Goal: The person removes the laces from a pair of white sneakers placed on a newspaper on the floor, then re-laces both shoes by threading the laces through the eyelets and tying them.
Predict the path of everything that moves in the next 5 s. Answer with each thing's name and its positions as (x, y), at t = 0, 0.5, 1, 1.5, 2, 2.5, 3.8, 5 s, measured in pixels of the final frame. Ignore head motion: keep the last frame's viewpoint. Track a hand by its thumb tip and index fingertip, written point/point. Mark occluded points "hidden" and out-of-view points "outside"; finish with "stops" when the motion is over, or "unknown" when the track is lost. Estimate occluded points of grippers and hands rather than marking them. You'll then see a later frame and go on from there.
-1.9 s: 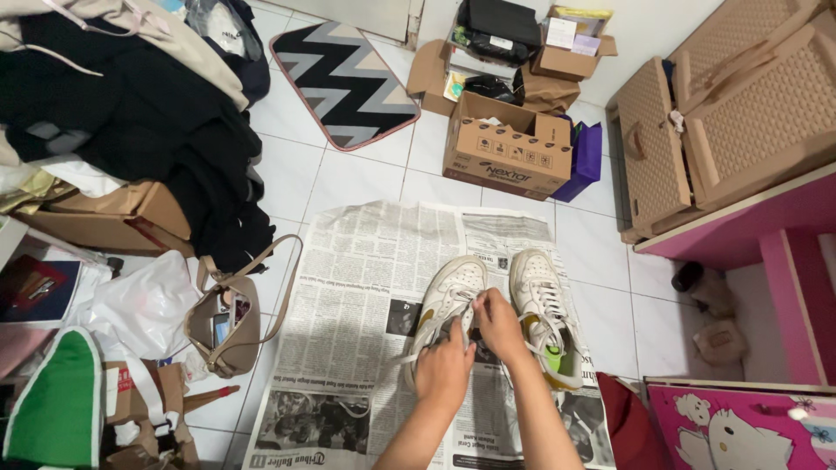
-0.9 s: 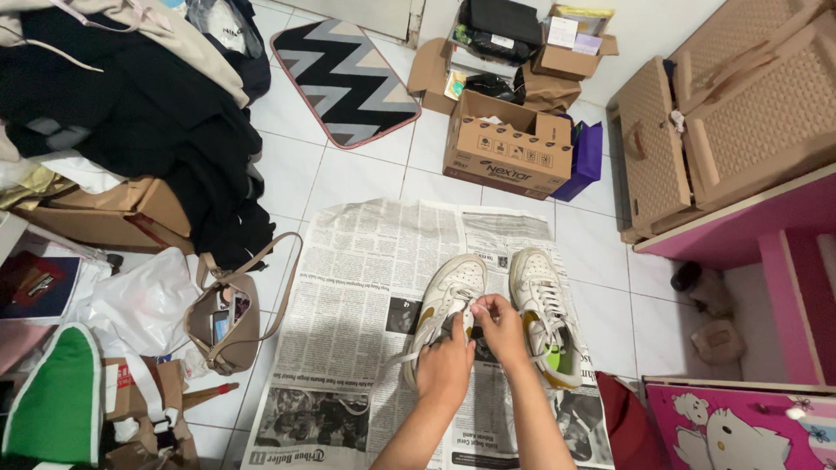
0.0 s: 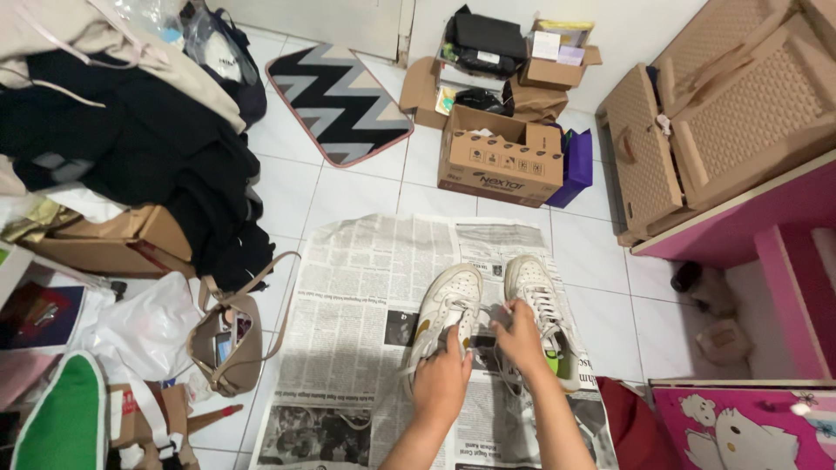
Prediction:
white shoelace: (478, 312) (468, 310) (471, 279) (362, 318) (365, 304) (450, 302) (450, 299) (466, 297)
left hand: (471, 355)/(453, 328) (469, 354)/(452, 326) (479, 349)/(429, 299) (359, 297)/(351, 261) (345, 318)/(343, 311) (441, 324)/(420, 292) (440, 313)/(430, 308) (431, 317)/(433, 310)
right hand: (495, 323)/(508, 308) (486, 317)/(494, 314) (490, 255)/(507, 273) (172, 323)/(201, 314) (377, 270)/(374, 275) (466, 307)/(471, 305) (464, 306)/(468, 293) (483, 307)/(490, 294)

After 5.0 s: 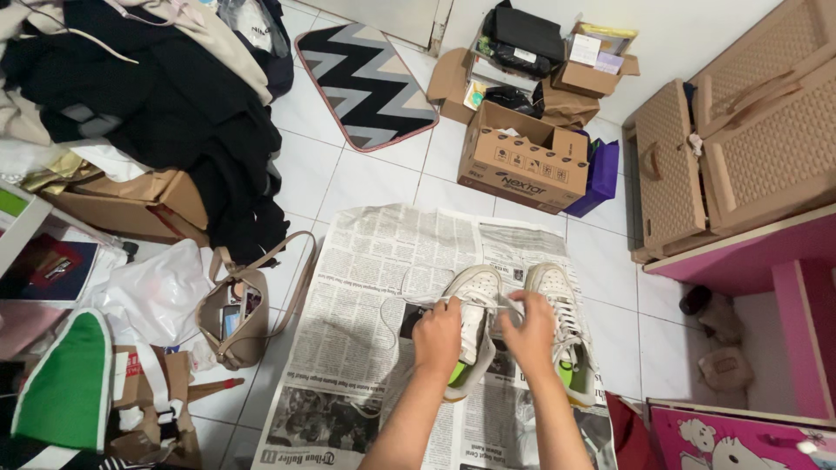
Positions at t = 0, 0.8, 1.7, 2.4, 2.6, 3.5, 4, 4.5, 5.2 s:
white sneaker with gold swoosh: (469, 329) (467, 327) (464, 332) (462, 332) (463, 333) (455, 325) (457, 332) (455, 334) (449, 333)
white shoelace: (486, 300) (498, 306) (463, 303) (509, 309) (534, 319) (466, 303) (517, 311) (515, 323) (468, 304)
left hand: (449, 316)/(451, 309) (447, 315)/(451, 306) (449, 312)/(447, 310) (444, 319)/(447, 309) (443, 316)/(446, 310) (452, 321)/(445, 312) (445, 325)/(441, 313) (445, 350)/(426, 327) (432, 369)/(419, 356)
right hand: (502, 312)/(511, 300) (537, 312)/(543, 313) (469, 311)/(474, 304) (554, 318)/(562, 315) (582, 333)/(589, 332) (473, 305)/(479, 301) (565, 315)/(570, 314) (570, 337)/(580, 324) (473, 311)/(481, 311)

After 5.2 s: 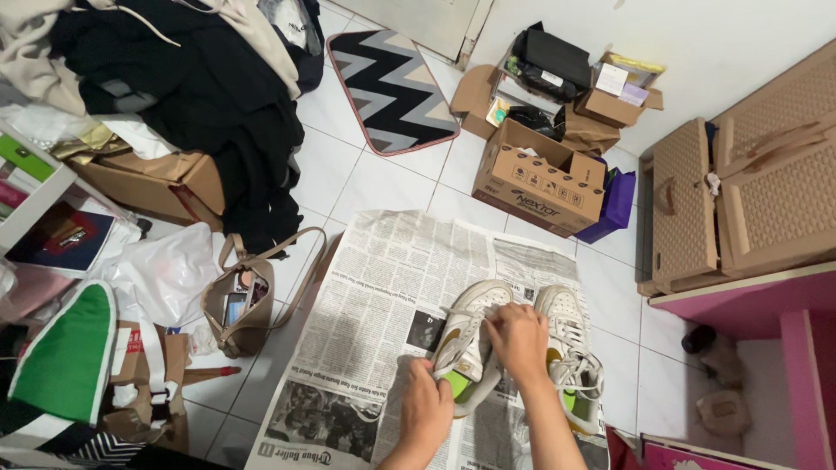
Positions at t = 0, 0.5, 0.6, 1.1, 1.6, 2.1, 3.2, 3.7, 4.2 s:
white shoelace: (483, 317) (510, 334) (509, 336) (482, 322) (481, 315) (481, 321) (539, 361) (512, 304) (435, 320)
left hand: (442, 379)/(430, 365) (440, 378)/(427, 371) (440, 375)/(426, 369) (472, 346)/(453, 316) (475, 324)/(474, 303) (472, 324)/(475, 313) (462, 330)/(473, 311) (460, 315)/(466, 308) (334, 300)/(374, 286)
right hand: (488, 325)/(496, 326) (530, 347)/(536, 350) (528, 350)/(532, 350) (486, 323)/(489, 318) (485, 319)/(488, 316) (483, 332)/(486, 327) (547, 376)/(561, 383) (530, 308)/(542, 292) (371, 315)/(362, 289)

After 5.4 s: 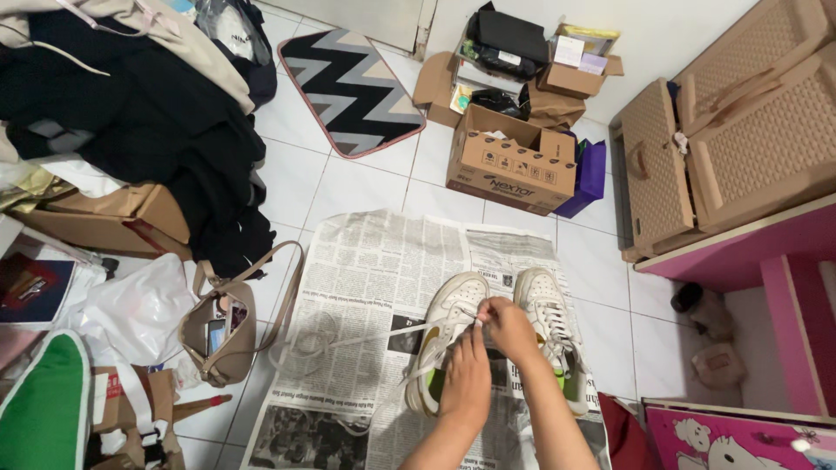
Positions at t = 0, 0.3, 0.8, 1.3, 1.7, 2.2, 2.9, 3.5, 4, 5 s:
white shoelace: (415, 329) (414, 326) (418, 326) (420, 325) (435, 316) (433, 318) (446, 309) (477, 314) (457, 307) (462, 303)
right hand: (483, 313)/(484, 312) (490, 315)/(488, 310) (488, 320)/(493, 315) (485, 315)/(488, 314) (496, 291)/(496, 296) (486, 315)/(492, 314) (497, 307)/(500, 303) (532, 269)/(530, 273) (487, 313)/(492, 311) (493, 311)/(499, 311)

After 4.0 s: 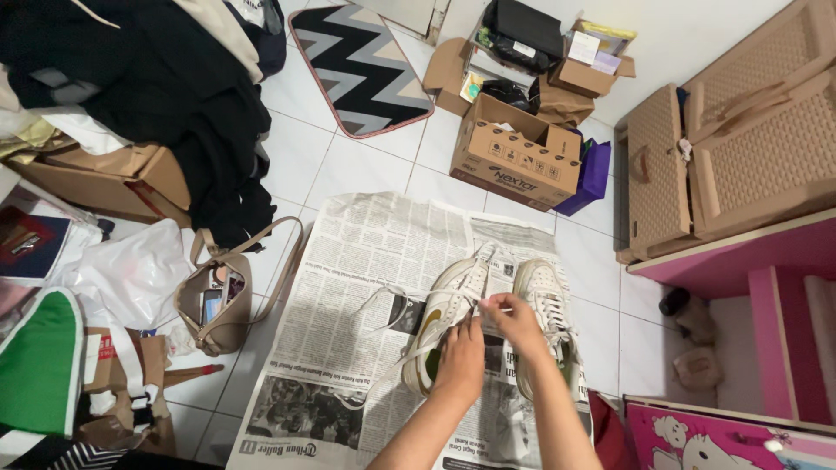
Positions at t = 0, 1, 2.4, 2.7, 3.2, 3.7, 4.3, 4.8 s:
white sneaker with gold swoosh: (443, 321) (448, 319) (460, 321) (460, 321) (460, 321) (451, 321) stops
white shoelace: (457, 295) (463, 291) (465, 292) (467, 293) (484, 282) (471, 292) (495, 300) (481, 292)
left hand: (473, 352)/(474, 316) (474, 354)/(477, 319) (514, 423)/(498, 385) (518, 420)/(502, 392) (512, 372)/(494, 363) (493, 355)/(470, 325) (484, 344)/(467, 312) (482, 346)/(468, 313)
right hand: (486, 303)/(491, 302) (494, 301)/(498, 301) (476, 305)/(490, 300) (481, 304)/(492, 303) (526, 285)/(529, 290) (479, 307)/(484, 306) (537, 290)/(530, 296) (483, 311)/(486, 304)

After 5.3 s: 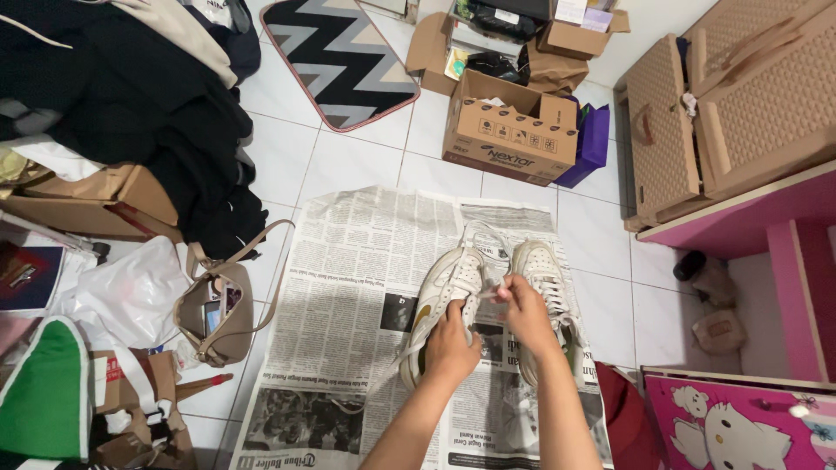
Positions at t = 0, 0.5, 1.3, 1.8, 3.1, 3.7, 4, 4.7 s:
white sneaker with gold swoosh: (441, 309) (440, 309) (442, 307) (439, 330) (439, 330) (448, 319) stops
white shoelace: (479, 285) (474, 280) (494, 246) (431, 320) (419, 290) (415, 281) (417, 282) (413, 263)
left hand: (477, 336)/(461, 302) (476, 335)/(456, 306) (486, 332)/(462, 309) (442, 311)/(420, 263) (380, 276)/(387, 232) (436, 303)/(434, 292) stops
right hand: (504, 289)/(501, 290) (480, 299)/(482, 294) (547, 244)/(543, 238) (436, 382)/(426, 341) (468, 260)/(473, 255) (449, 275)/(451, 277) (454, 263)/(454, 269) (461, 257)/(467, 254)

